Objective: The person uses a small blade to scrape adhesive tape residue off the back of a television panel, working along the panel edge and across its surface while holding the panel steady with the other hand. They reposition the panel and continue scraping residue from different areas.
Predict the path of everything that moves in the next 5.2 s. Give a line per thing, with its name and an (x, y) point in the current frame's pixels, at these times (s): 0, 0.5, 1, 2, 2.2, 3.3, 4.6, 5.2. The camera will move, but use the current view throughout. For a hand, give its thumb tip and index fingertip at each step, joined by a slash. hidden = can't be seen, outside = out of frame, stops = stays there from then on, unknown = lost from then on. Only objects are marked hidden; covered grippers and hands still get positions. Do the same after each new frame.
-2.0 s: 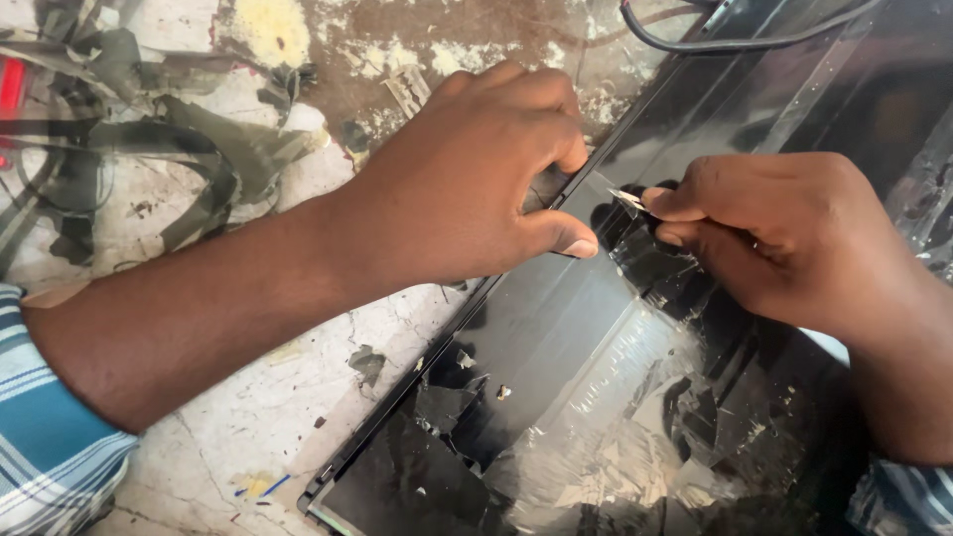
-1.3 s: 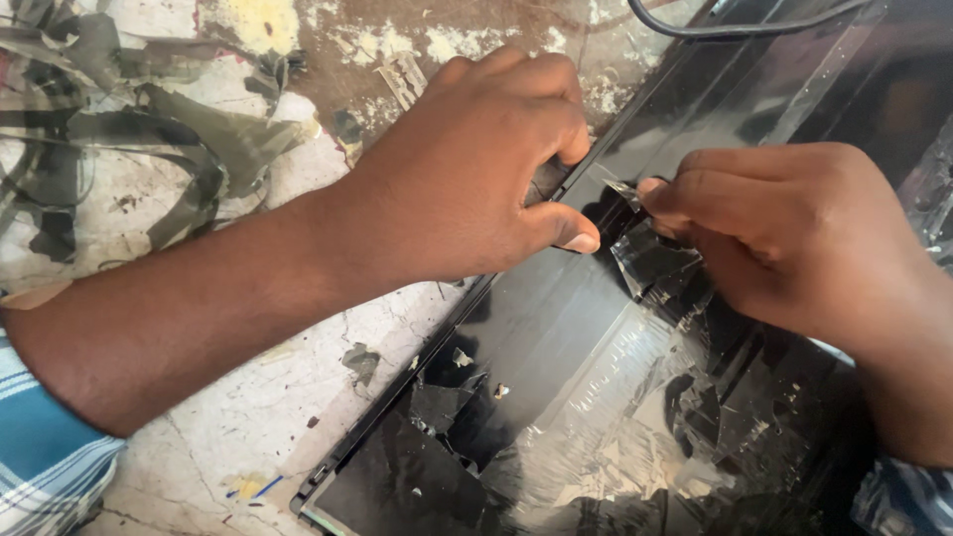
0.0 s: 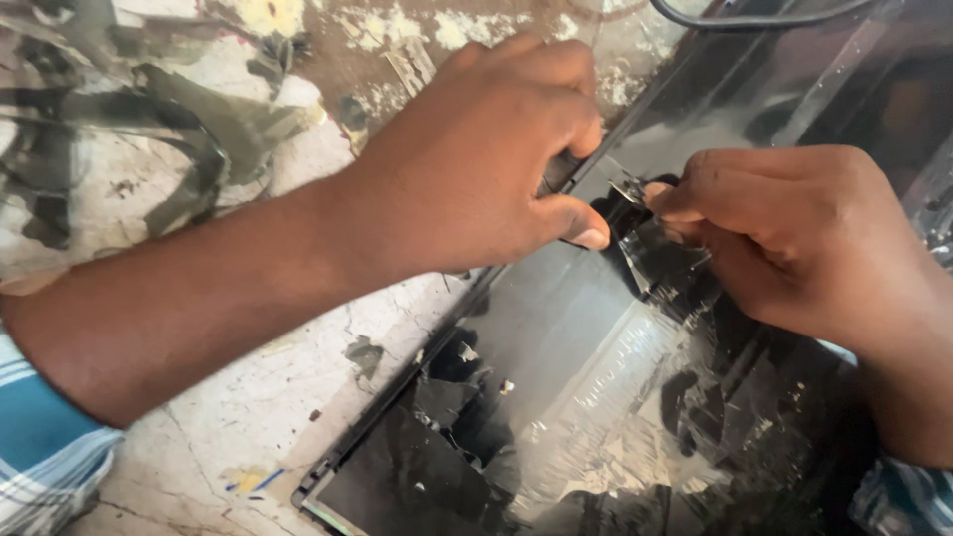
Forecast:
small scalpel blade with silver handle: (631, 188) (698, 177) (767, 103) (710, 122) (697, 116) (685, 128) (650, 180) (650, 193)
left hand: (600, 250)/(574, 162) (621, 255)/(660, 99) (590, 205)/(596, 187) (601, 182)/(596, 179) (611, 188)/(602, 167) (603, 159)/(590, 151) (613, 166)/(589, 155) (611, 160)/(591, 152)
right hand: (720, 222)/(675, 205) (716, 201)/(721, 170) (773, 125)/(787, 94) (696, 176)/(705, 105) (702, 163)/(683, 101) (715, 177)/(703, 146) (702, 213)/(682, 210) (694, 228)/(686, 234)

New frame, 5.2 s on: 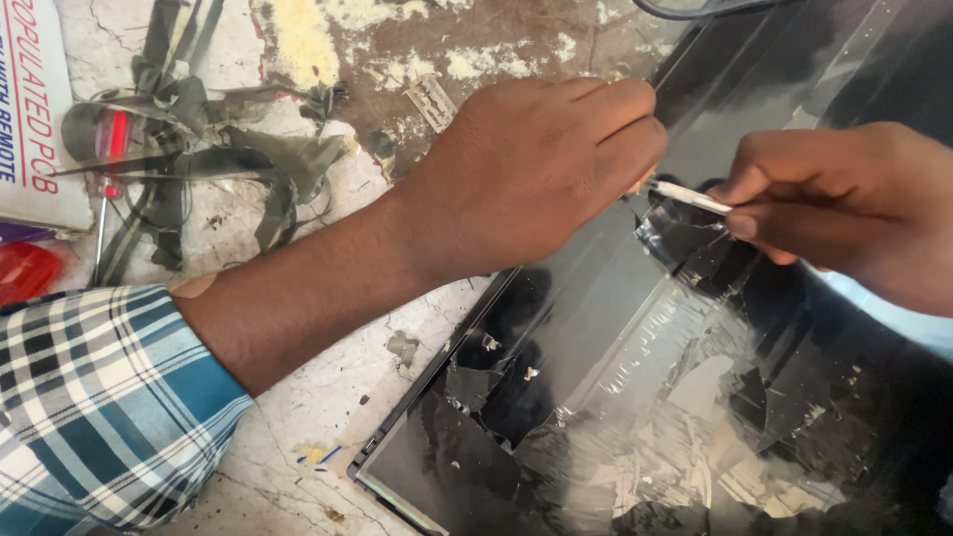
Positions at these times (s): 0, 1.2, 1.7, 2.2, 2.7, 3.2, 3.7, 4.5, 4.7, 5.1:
small scalpel blade with silver handle: (685, 195) (695, 191) (688, 189) (682, 192) (682, 198) (680, 195) (682, 207) (653, 205) (650, 201) (674, 205)
left hand: (627, 166)/(606, 161) (632, 154)/(611, 157) (640, 167)/(628, 151) (617, 161)/(602, 157) (619, 159)/(604, 158) (615, 118)/(599, 121) (617, 150)/(603, 135) (614, 138)/(604, 130) (617, 137)/(602, 131) (608, 141)/(597, 134)
right hand: (735, 225)/(728, 233) (741, 213)/(746, 222) (735, 213)/(737, 217) (734, 222)/(731, 233) (729, 226)/(727, 233) (733, 222)/(722, 223) (730, 238)/(735, 244) (715, 226)/(700, 234) (692, 227)/(706, 238) (716, 236)/(721, 234)

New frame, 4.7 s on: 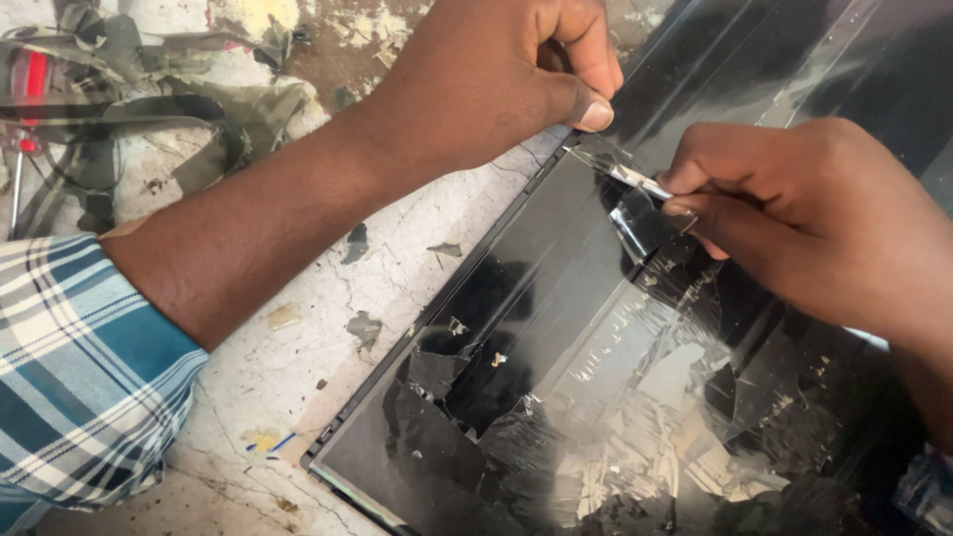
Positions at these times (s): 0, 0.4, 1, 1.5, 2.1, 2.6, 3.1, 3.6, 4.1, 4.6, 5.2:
small scalpel blade with silver handle: (634, 179) (658, 184) (648, 182) (671, 191) (646, 190) (641, 185) (660, 198) (644, 192) (637, 189) (640, 207) (668, 196)
torn scrap of dark film: (600, 153) (600, 153) (600, 153) (600, 153) (600, 153) (600, 153) (600, 153) (600, 153) (600, 153) (600, 153) (616, 173)
left hand: (603, 106)/(588, 98) (594, 109)/(583, 102) (609, 110)/(593, 98) (610, 111)/(595, 103) (609, 108)/(594, 104) (599, 110)/(586, 105) (586, 116)/(573, 111) (591, 112)/(578, 110) (598, 108)/(582, 106) (609, 124)/(604, 105) (605, 164)/(583, 146)
right hand: (676, 207)/(689, 219) (699, 218)/(703, 216) (689, 217)/(696, 215) (730, 222)/(713, 217) (682, 221)/(688, 215) (679, 221)/(682, 209) (718, 228)/(703, 216) (694, 221)/(695, 205) (685, 212)/(685, 209) (693, 246)/(680, 213) (699, 232)/(699, 208)

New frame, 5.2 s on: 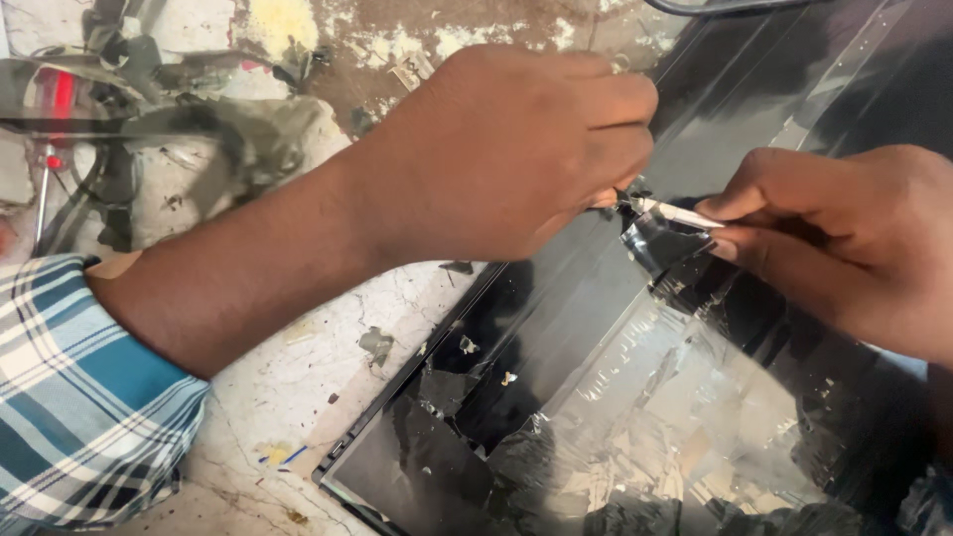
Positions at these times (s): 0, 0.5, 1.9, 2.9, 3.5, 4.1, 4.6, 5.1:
small scalpel blade with silver handle: (676, 213) (683, 219) (694, 203) (716, 187) (680, 202) (670, 213) (669, 220) (663, 231)
left hand: (615, 185)/(594, 167) (617, 188)/(591, 184) (618, 151)/(597, 158) (615, 148)/(599, 158) (617, 136)/(595, 153) (618, 156)/(604, 149) (627, 172)/(604, 152) (611, 183)/(598, 166)
right hand: (707, 250)/(708, 226) (727, 247)/(728, 243) (737, 226)/(728, 220) (759, 210)/(751, 201) (736, 240)/(734, 230) (725, 256)/(736, 253) (711, 267)/(729, 264) (708, 278)/(723, 272)

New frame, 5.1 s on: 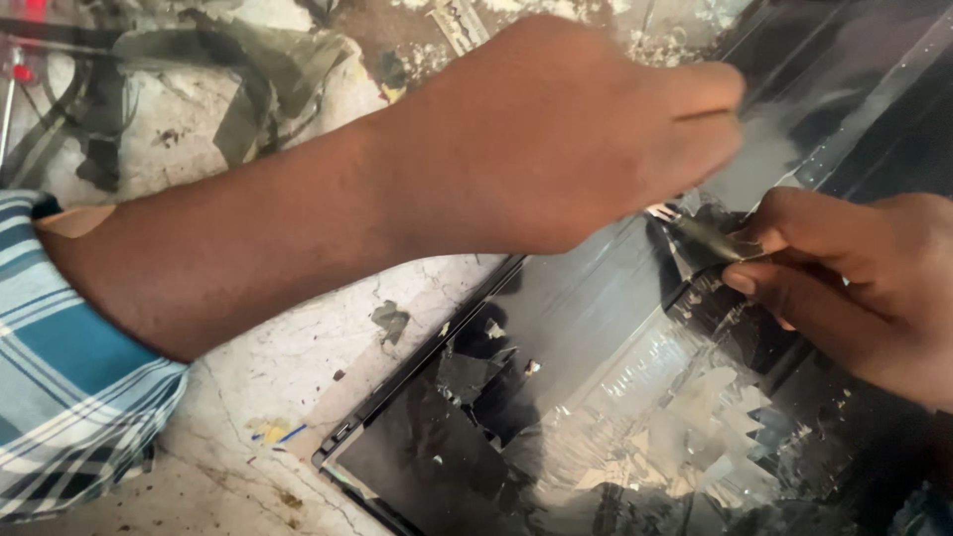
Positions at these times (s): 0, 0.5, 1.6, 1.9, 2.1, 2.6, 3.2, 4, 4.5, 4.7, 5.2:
small scalpel blade with silver handle: (688, 225) (686, 223) (689, 213) (689, 213) (690, 217) (723, 210) (697, 206) (721, 194) (723, 190) (695, 207) (766, 209)
torn scrap of dark film: (685, 199) (667, 189) (670, 186) (670, 186) (672, 187) (667, 188) (673, 185) (663, 184) (662, 178) (664, 180) (642, 196)
left hand: (664, 167)/(652, 147) (678, 187)/(641, 151) (667, 164)/(622, 152) (665, 171)/(626, 151) (661, 167)/(628, 153) (673, 155)/(631, 149) (663, 156)/(624, 148) (673, 159)/(651, 148) (673, 128)/(663, 133) (671, 127)/(650, 127) (661, 166)/(660, 160)
right hand: (730, 277)/(746, 272) (731, 276)/(757, 274) (741, 251)/(742, 241) (739, 255)/(737, 245) (734, 262)/(726, 252) (748, 241)/(739, 231) (749, 248)/(753, 244) (773, 229)/(755, 225) (770, 227)/(761, 227) (742, 240)/(737, 241) (790, 240)/(790, 231)

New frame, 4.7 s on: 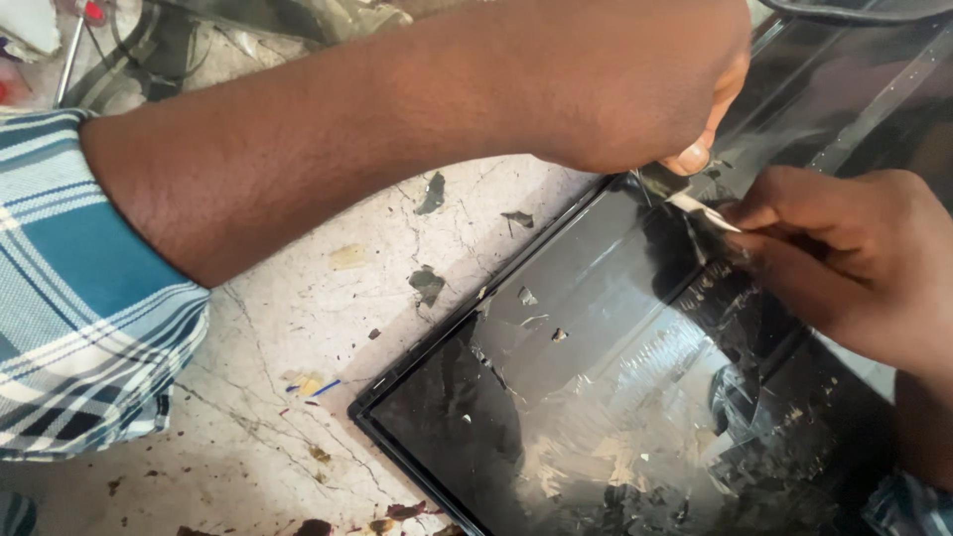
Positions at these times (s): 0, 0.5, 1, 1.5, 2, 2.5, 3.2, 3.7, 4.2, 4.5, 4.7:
small scalpel blade with silver handle: (700, 210) (764, 216) (747, 129) (740, 84) (729, 75) (744, 70) (705, 66) (722, 54) (719, 49) (713, 54) (710, 56)
torn scrap of dark film: (679, 179) (664, 189) (619, 198) (573, 203) hidden hidden (595, 196) (579, 248) (449, 392) (423, 206) (408, 94)
left hand: (690, 130)/(669, 129) (685, 161)/(683, 156) (624, 166)/(619, 182) (540, 216)/(559, 182) (526, 195)/(553, 111) (557, 156)/(598, 136) (555, 201)/(584, 185) (538, 234)/(562, 222) (428, 420)/(422, 398) (274, 242)/(214, 257) (363, 84)/(384, 66)
right hand: (742, 243)/(737, 243) (785, 245)/(785, 237) (779, 183)/(783, 170) (762, 132)/(772, 119) (745, 128)/(752, 113) (761, 118)/(768, 104) (727, 109)/(740, 88) (726, 93)/(756, 83) (726, 89)/(757, 71) (722, 100)/(751, 68) (725, 102)/(747, 65)

